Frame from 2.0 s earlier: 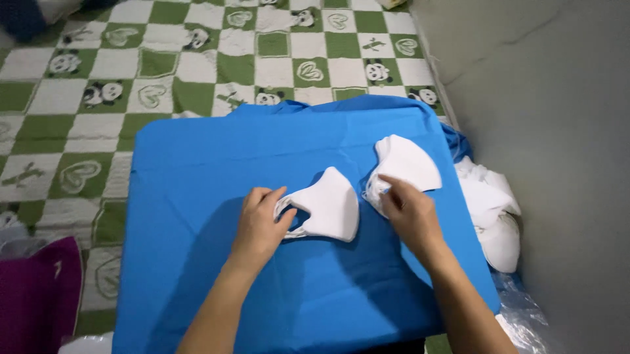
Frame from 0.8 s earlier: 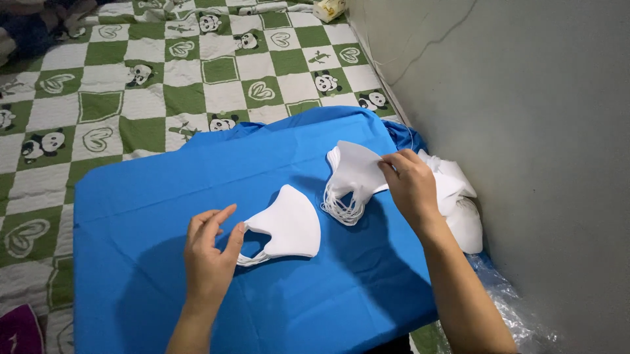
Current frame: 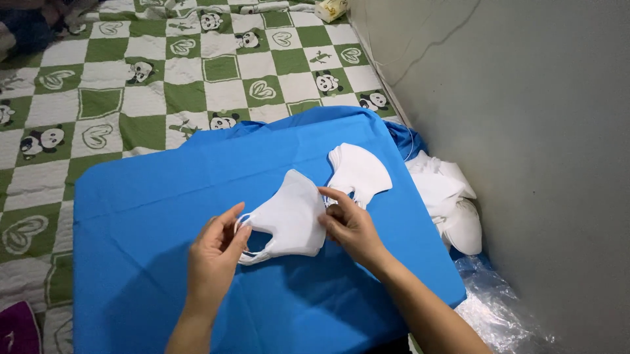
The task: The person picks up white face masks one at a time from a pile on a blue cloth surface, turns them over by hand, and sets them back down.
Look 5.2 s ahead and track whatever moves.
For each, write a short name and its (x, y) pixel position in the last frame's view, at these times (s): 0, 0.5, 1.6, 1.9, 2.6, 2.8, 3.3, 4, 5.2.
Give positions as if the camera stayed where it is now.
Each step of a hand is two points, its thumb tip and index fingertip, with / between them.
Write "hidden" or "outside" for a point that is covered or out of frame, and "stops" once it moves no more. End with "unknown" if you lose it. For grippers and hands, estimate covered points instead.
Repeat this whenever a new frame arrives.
white face mask: (361, 171) (361, 171) (361, 171) (362, 170) (360, 169) (360, 169) (359, 170) (355, 171) (282, 225)
right hand: (322, 216)/(317, 192) (321, 225)/(313, 200) (367, 190)/(363, 174) (379, 183)/(390, 158) (379, 178)/(384, 156) (386, 168)/(385, 159) (388, 167)/(387, 167) (374, 175)/(379, 172) (321, 223)/(315, 210)

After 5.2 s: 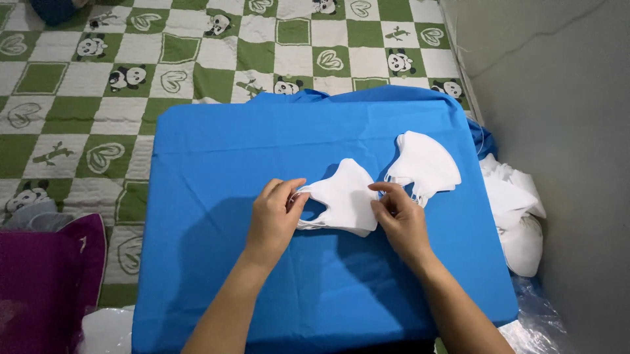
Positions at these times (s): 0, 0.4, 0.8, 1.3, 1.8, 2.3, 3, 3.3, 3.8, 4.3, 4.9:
white face mask: (428, 162) (428, 162) (428, 162) (421, 162) (418, 159) (377, 182) (345, 193) stops
left hand: (305, 194)/(303, 180) (309, 207)/(299, 186) (292, 204)/(301, 190) (307, 195)/(294, 174) (302, 194)/(292, 170) (332, 218)/(322, 166) (302, 192)/(302, 175) (301, 198)/(302, 181) (304, 202)/(297, 182) (303, 190)/(293, 171) (305, 192)/(296, 171)
right hand: (376, 203)/(373, 188) (372, 208)/(364, 192) (373, 209)/(363, 190) (432, 177)/(444, 156) (434, 166)/(445, 158) (410, 192)/(406, 191) (375, 203)/(374, 177) (374, 208)/(368, 186) (388, 200)/(383, 181) (437, 172)/(454, 158) (440, 174)/(454, 163)

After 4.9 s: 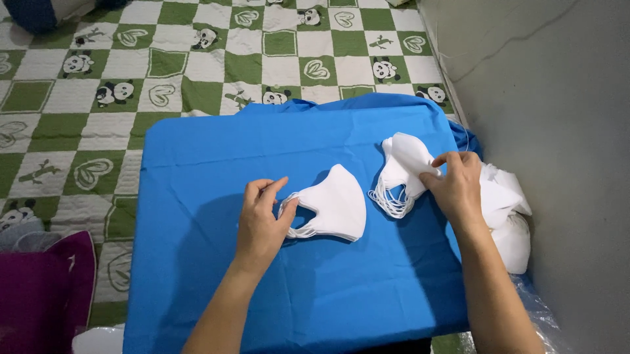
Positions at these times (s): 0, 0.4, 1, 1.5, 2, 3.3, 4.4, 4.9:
white face mask: (411, 158) (408, 166) (346, 185) (331, 201) (331, 204) (341, 200) stops
white face mask: hidden hidden (410, 166) (410, 166) (410, 166) (409, 164) (374, 200) (420, 162)
left hand: (295, 201)/(285, 181) (296, 200)/(290, 179) (314, 214)/(311, 184) (294, 201)/(294, 183) (295, 211)/(293, 191) (292, 200)/(288, 182) (327, 242)/(318, 184) (311, 214)/(306, 182)
right hand: (427, 177)/(439, 166) (430, 172)/(443, 159) (395, 195)/(391, 176) (360, 221)/(357, 194) (357, 224)/(353, 201) (424, 169)/(437, 154) (408, 193)/(411, 190) (449, 166)/(457, 164)

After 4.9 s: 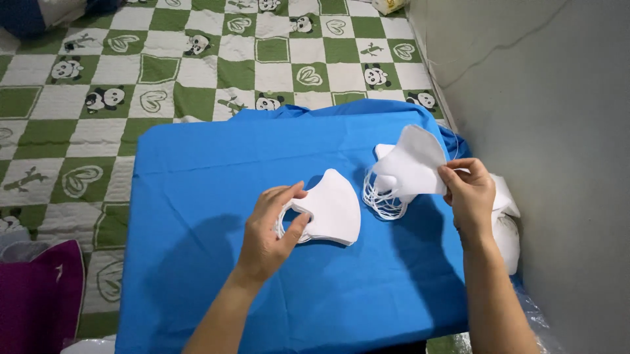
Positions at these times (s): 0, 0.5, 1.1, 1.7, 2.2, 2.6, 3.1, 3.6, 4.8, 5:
white face mask: (412, 164) (411, 171) (332, 205) (331, 207) (333, 206) (333, 206) (333, 206) hidden hidden hidden
white face mask: (413, 166) (413, 166) (413, 166) (413, 166) (413, 166) (415, 172) (414, 170) (341, 198) (335, 204) (335, 204)
white face mask: hidden hidden (385, 160) (385, 160) (385, 160) (385, 160) (385, 160) (385, 160) (385, 160) (399, 170)
left hand: (307, 216)/(302, 184) (309, 216)/(303, 182) (292, 205)/(292, 187) (290, 218)/(286, 194) (293, 214)/(285, 190) (295, 207)/(285, 184) (309, 211)/(297, 178) (300, 208)/(296, 181) (293, 207)/(283, 185) (292, 203)/(281, 182)
right hand: (440, 168)/(447, 166) (439, 186)/(446, 185) (367, 208)/(367, 193) (358, 216)/(351, 199) (407, 190)/(404, 177) (427, 180)/(448, 157) (446, 176)/(446, 180) (379, 207)/(382, 178) (405, 186)/(404, 170) (420, 176)/(426, 157)

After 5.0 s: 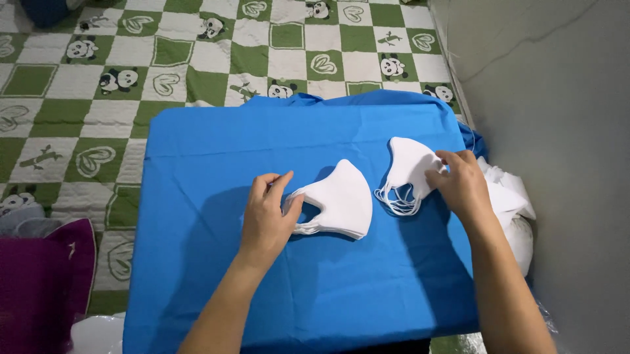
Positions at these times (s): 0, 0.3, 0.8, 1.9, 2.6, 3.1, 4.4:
white face mask: (412, 165) (412, 164) (414, 163) (344, 195) stops
left hand: (299, 195)/(289, 172) (299, 195)/(290, 173) (302, 193)/(295, 170) (300, 195)/(302, 175) (301, 207)/(296, 183) (303, 192)/(288, 171) (302, 195)/(292, 172)
right hand: (432, 173)/(440, 154) (426, 174)/(436, 158) (434, 175)/(435, 160) (370, 209)/(362, 191) (367, 211)/(362, 193) (431, 174)/(444, 155) (432, 177)/(438, 167)

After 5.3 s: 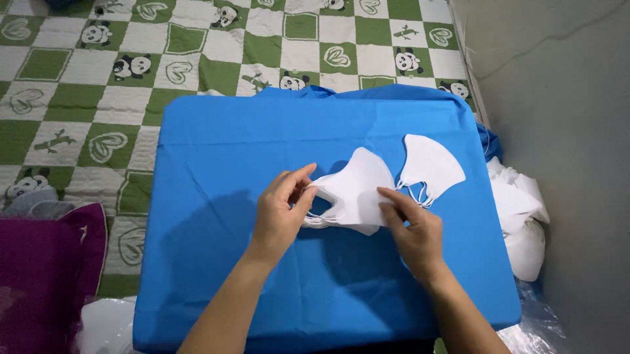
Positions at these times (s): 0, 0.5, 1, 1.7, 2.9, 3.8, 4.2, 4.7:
white face mask: (432, 164) (432, 164) (432, 164) (425, 164) (440, 162) (356, 186) (352, 190) (355, 193)
left hand: (312, 190)/(313, 165) (313, 196)/(308, 172) (318, 189)/(302, 168) (301, 179)/(296, 161) (306, 182)/(300, 161) (310, 190)/(311, 169) (309, 198)/(308, 175) (311, 186)/(301, 163)
right hand: (385, 206)/(383, 189) (374, 212)/(372, 193) (415, 176)/(420, 157) (427, 168)/(442, 157) (464, 159)/(463, 158) (388, 200)/(391, 172) (376, 208)/(369, 190) (451, 165)/(460, 145)

